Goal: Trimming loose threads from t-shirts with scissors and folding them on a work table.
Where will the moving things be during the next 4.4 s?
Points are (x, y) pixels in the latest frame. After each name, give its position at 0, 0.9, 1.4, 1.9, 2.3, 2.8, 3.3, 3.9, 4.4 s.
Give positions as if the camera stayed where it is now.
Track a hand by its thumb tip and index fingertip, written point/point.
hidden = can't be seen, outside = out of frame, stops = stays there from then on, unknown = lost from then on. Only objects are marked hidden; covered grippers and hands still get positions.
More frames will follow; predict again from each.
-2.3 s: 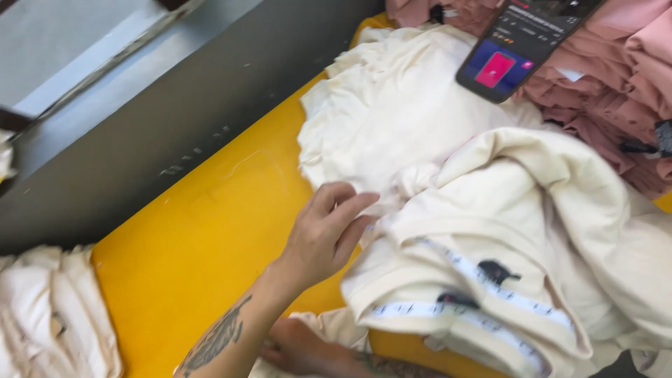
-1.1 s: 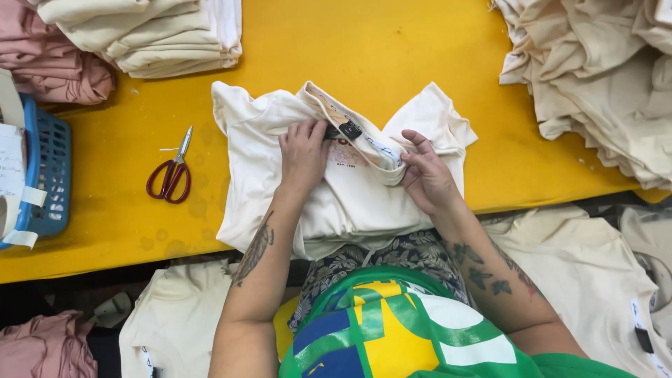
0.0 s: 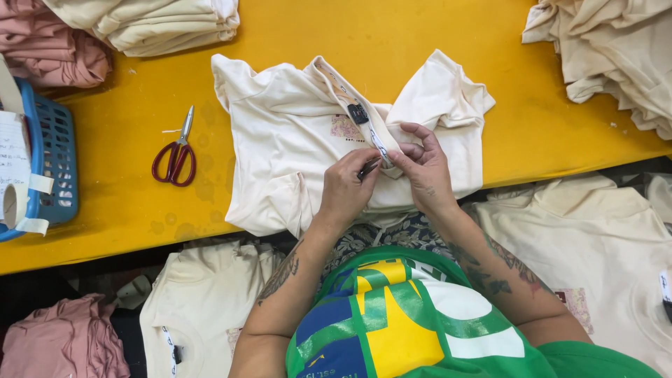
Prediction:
cream FUBU t-shirt: (341, 147) (331, 149) (331, 149) (332, 149) (331, 148) (330, 147) (332, 145) (347, 155) (347, 159)
black thread snips: (368, 169) (368, 162) (368, 160) (370, 160) (362, 154) (365, 156) (370, 156) (319, 136) (349, 159)
left hand: (379, 160)/(382, 154) (371, 171)/(367, 149) (368, 166)/(368, 149) (371, 166)/(369, 144) (366, 163)/(369, 146) (366, 164)/(368, 146) (370, 164)/(370, 147) (332, 130)/(330, 113) (370, 160)/(365, 146)
right hand: (389, 153)/(404, 126) (383, 151)/(393, 133) (382, 154)/(392, 134) (381, 154)/(392, 135) (381, 156)/(392, 135) (383, 154)/(394, 135) (384, 155)/(395, 134) (385, 159)/(394, 137) (401, 162)/(398, 158)

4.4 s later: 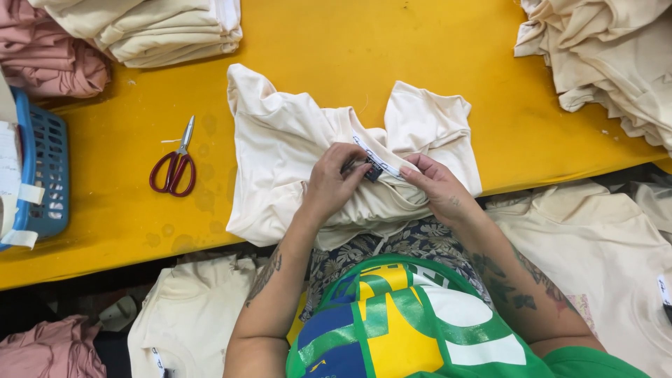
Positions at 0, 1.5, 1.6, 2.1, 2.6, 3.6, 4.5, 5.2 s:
cream FUBU t-shirt: (346, 168) (367, 170) (364, 170) (349, 171) (350, 170) (365, 175) (334, 173) (332, 162)
black thread snips: (352, 165) (265, 138) (256, 137) (237, 145) (289, 176) (177, 147) (171, 138) (272, 130)
left hand: (372, 166)/(367, 153) (294, 138)/(299, 133) (289, 140)/(289, 133) (259, 129)/(244, 121) (323, 163)/(328, 169) (194, 134)/(175, 122) (189, 134)/(170, 121) (396, 213)/(394, 177)
right hand: (402, 169)/(398, 165) (467, 103)/(454, 93) (456, 125)/(448, 93) (391, 161)/(388, 108) (390, 176)/(385, 126) (500, 72)/(517, 56) (405, 153)/(415, 137) (424, 153)/(431, 155)

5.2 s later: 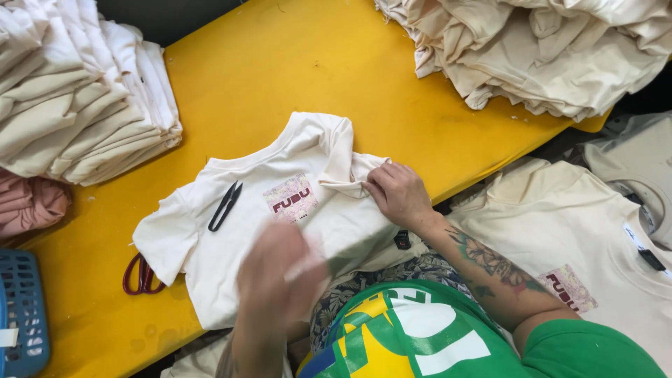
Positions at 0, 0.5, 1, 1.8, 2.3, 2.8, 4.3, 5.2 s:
red-handled scissors: (144, 271) (144, 271) (144, 271) (144, 271) (144, 271) (137, 275) (337, 219) (106, 285)
right hand: (363, 184)/(370, 184) (363, 171)/(370, 175) (363, 178)/(371, 177) (356, 199)/(360, 195) (387, 157)/(384, 162) (375, 189)/(371, 170) (382, 180)/(386, 170) (378, 170)/(380, 164)

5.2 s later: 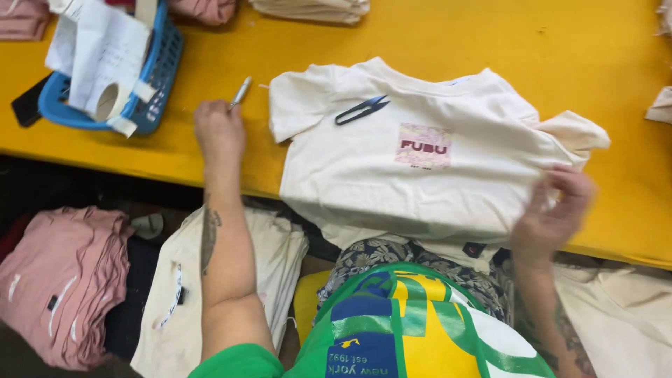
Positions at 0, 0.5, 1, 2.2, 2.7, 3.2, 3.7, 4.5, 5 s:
cream FUBU t-shirt: (420, 163) (429, 165) (442, 162) (447, 163) (441, 160) (443, 162) (435, 162) (445, 163) (442, 160)
red-handled scissors: (233, 105) (225, 114) (225, 114) (225, 114) (225, 114) (225, 114) (225, 114) (232, 119) (284, 191)
left hand: (236, 113)/(227, 114) (336, 133)/(342, 129) (329, 129)/(331, 130) (321, 168)/(312, 152) (347, 171)/(344, 167) (175, 324)/(172, 314) (324, 229)/(325, 235) (232, 139)/(221, 129) (279, 208)/(275, 184)
right hand: (559, 178)/(571, 174) (360, 155)/(374, 130) (395, 124)/(395, 118) (392, 149)/(390, 149) (378, 156)/(375, 157) (386, 155)/(382, 153) (380, 159)/(377, 154) (366, 174)/(363, 159) (341, 169)/(339, 157)

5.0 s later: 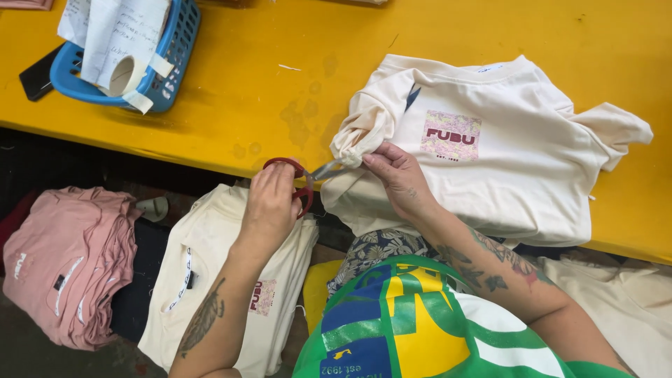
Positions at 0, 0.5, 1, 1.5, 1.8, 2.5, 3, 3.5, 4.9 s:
cream FUBU t-shirt: (467, 152) (467, 152) (466, 151) (466, 151) (471, 152) (428, 154) (434, 167) (432, 175) (442, 178)
black thread snips: (412, 99) (412, 99) (412, 99) (412, 99) (412, 99) (399, 106) (430, 98) (409, 119) (469, 186)
red-handled scissors: (304, 178) (305, 174) (312, 171) (287, 137) (258, 101) stops
left hand: (298, 197)/(297, 171) (294, 187)/(292, 165) (296, 183)/(296, 156) (287, 161)/(277, 138) (304, 111)/(291, 96) (393, 116)/(394, 96) (440, 105)/(436, 98) (423, 124)/(409, 104) (468, 191)/(474, 176)
right hand: (365, 158)/(363, 145) (351, 157)/(353, 142) (350, 159)/(357, 139) (359, 157)/(365, 137) (385, 156)/(388, 134) (519, 30)/(543, 33) (525, 134)/(519, 130) (521, 158)/(514, 145) (487, 198)/(500, 138)

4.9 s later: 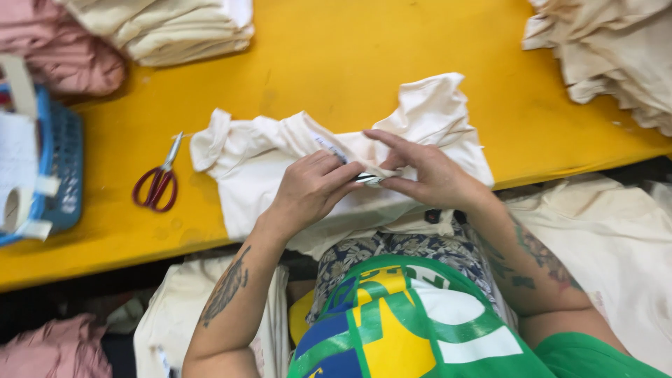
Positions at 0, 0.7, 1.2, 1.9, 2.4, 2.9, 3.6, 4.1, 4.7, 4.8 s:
cream FUBU t-shirt: (346, 178) (337, 184) (335, 181) (357, 167) (363, 171) (356, 161) (394, 111) (361, 72) (359, 55) (357, 48)
black thread snips: (363, 178) (305, 135) (289, 135) (271, 155) (268, 167) (198, 156) (196, 163) stops
left hand: (360, 184)/(362, 168) (313, 141)/(303, 127) (298, 138)/(286, 130) (303, 163)/(296, 157) (286, 165)/(291, 165) (215, 161)/(178, 140) (154, 41)/(149, 34) (274, 202)/(269, 177) (218, 144)/(207, 139) (221, 138)/(210, 129)
right hand: (384, 182)/(367, 128) (395, 192)/(398, 167) (408, 178)/(411, 170) (446, 70)/(447, 57) (447, 75)/(446, 61) (449, 137)/(466, 138) (640, 46)/(635, 59) (472, 139)/(477, 107) (526, 45)/(521, 52) (519, 42)/(514, 35)

